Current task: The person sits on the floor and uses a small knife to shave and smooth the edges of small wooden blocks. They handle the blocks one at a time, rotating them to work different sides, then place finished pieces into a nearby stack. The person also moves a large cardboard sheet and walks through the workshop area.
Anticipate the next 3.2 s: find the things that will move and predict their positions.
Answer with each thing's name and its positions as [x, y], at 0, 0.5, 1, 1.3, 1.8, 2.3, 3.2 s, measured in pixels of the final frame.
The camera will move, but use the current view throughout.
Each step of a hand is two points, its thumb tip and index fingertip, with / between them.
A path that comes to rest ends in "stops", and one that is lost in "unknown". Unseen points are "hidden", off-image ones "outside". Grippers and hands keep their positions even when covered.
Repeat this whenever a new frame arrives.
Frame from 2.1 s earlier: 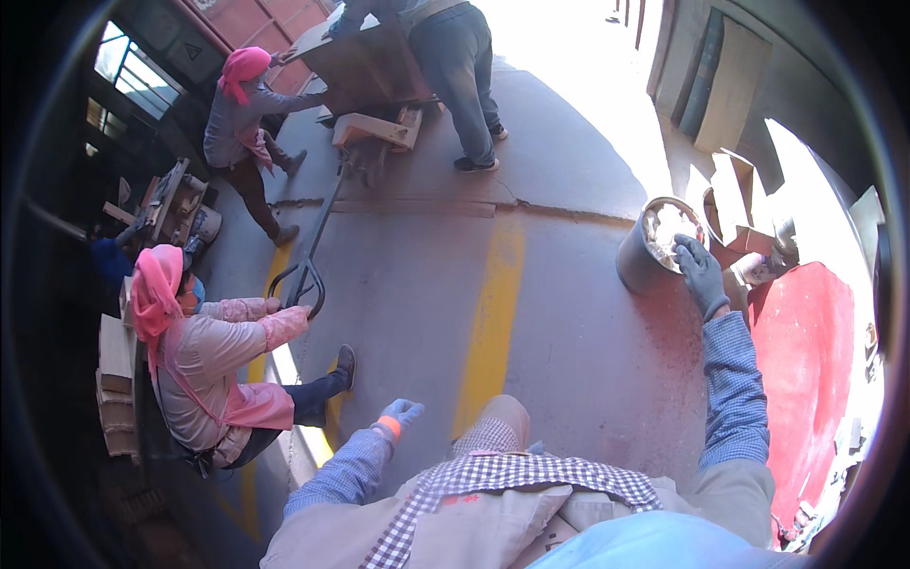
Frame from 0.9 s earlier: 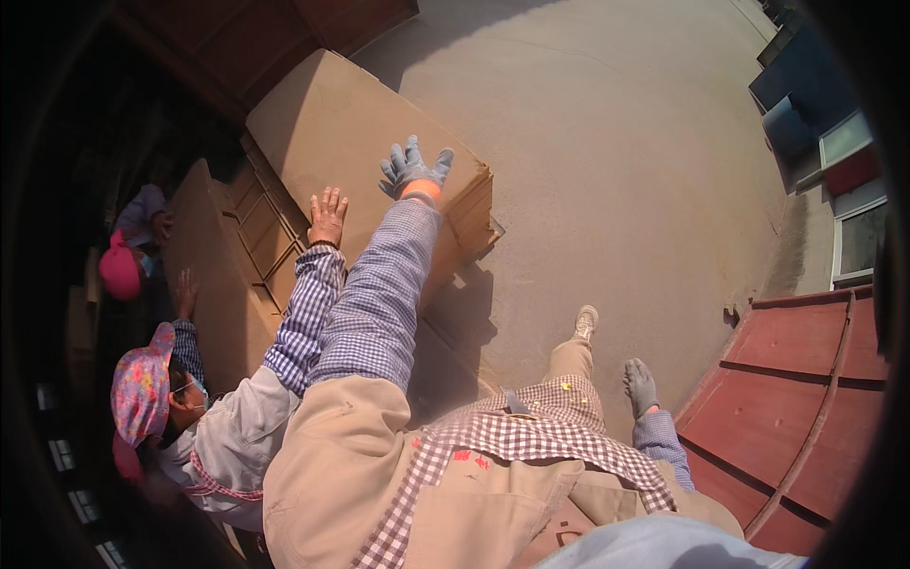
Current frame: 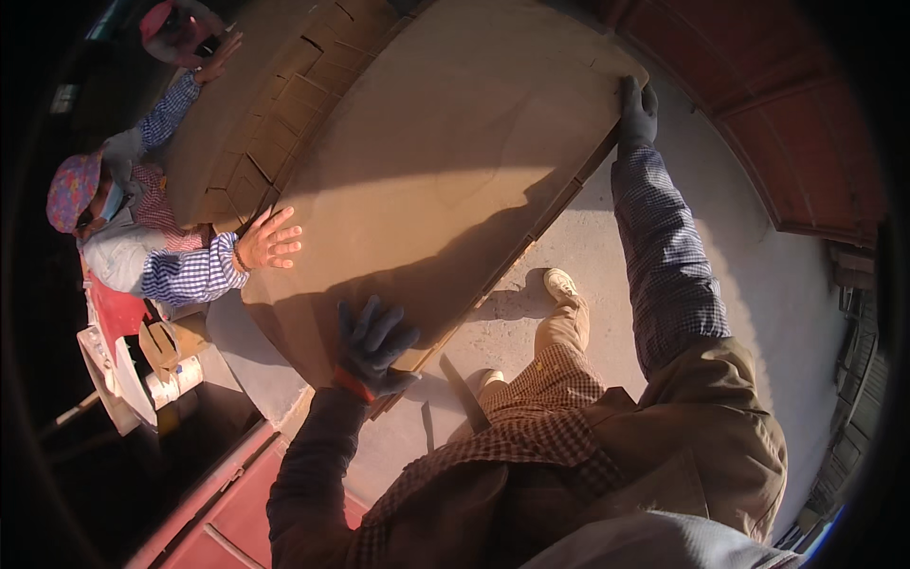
pallet load of wooden blocks covered with cardboard sheets: [427, 185] [322, 175] [261, 113] [232, 90] [207, 51] [196, 42] [172, 47]
left hand: [408, 363]/[391, 325] [345, 331]/[302, 346] [283, 252]/[251, 265] [248, 201]/[223, 215] [217, 143]/[199, 157] [204, 130]/[186, 140] [188, 109]/[177, 117]
right hand: [628, 74]/[642, 80] [628, 69]/[635, 89] [526, 16]/[544, 34] outside/[478, 2] outside outside [262, 4]/outside

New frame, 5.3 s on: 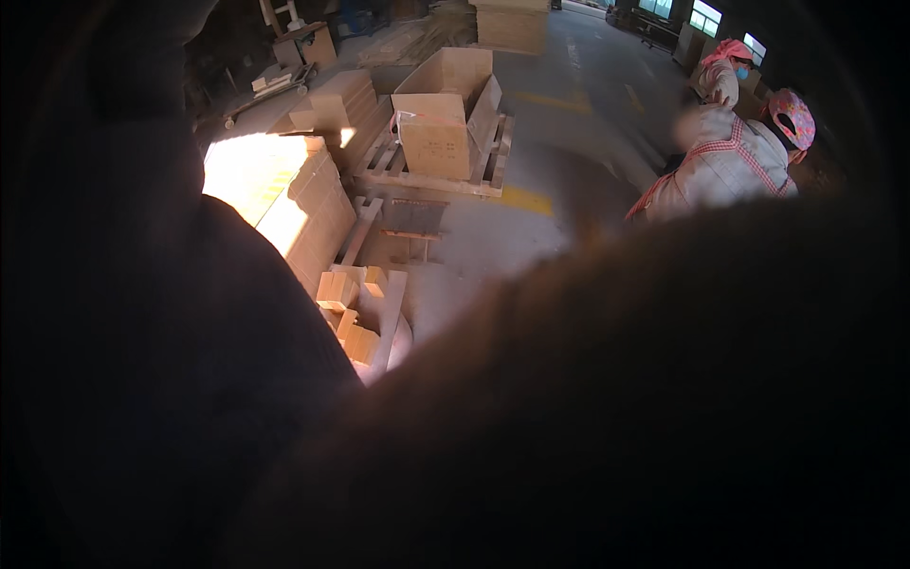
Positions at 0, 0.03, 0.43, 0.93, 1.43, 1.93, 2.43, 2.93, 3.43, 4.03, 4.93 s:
gray work glove: hidden hidden hidden hidden hidden [460, 130] [529, 101] [549, 75] [553, 61] [506, 42] [418, 47]
left hand: [299, 312]/[89, 145] [313, 258]/[133, 85] [334, 179]/[296, 138] [349, 269]/[344, 267] [362, 215]/[367, 220] [436, 124]/[444, 132] [518, 82]/[516, 91] [532, 60]/[533, 66] [536, 55]/[538, 60] [490, 37]/[489, 36] [402, 45]/[400, 45]
right hand: [590, 468]/[589, 470] [589, 460]/[588, 462] [574, 351]/[572, 355] [532, 263]/[533, 272] [398, 187]/[399, 197] [458, 116]/[448, 119] [522, 83]/[516, 84] [547, 60]/[545, 62] [547, 53]/[541, 53] [537, 15]/[534, 15] outside

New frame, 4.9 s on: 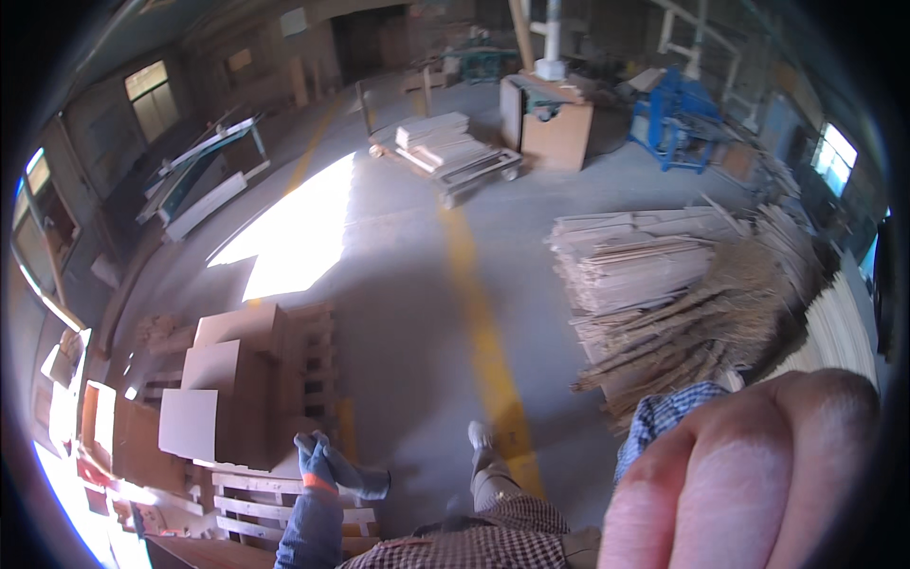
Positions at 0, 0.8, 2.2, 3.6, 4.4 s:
gray work glove: [358, 478] [295, 339] [279, 160] hidden hidden
left hand: [323, 444]/[315, 440] [274, 317]/[264, 327] [276, 153]/[276, 156] [304, 119]/[304, 120] [323, 97]/[321, 100]
right hand: [751, 513]/[752, 506] [344, 49]/[338, 46] [302, 67]/[298, 69] [328, 53]/[328, 54] [346, 44]/[345, 47]

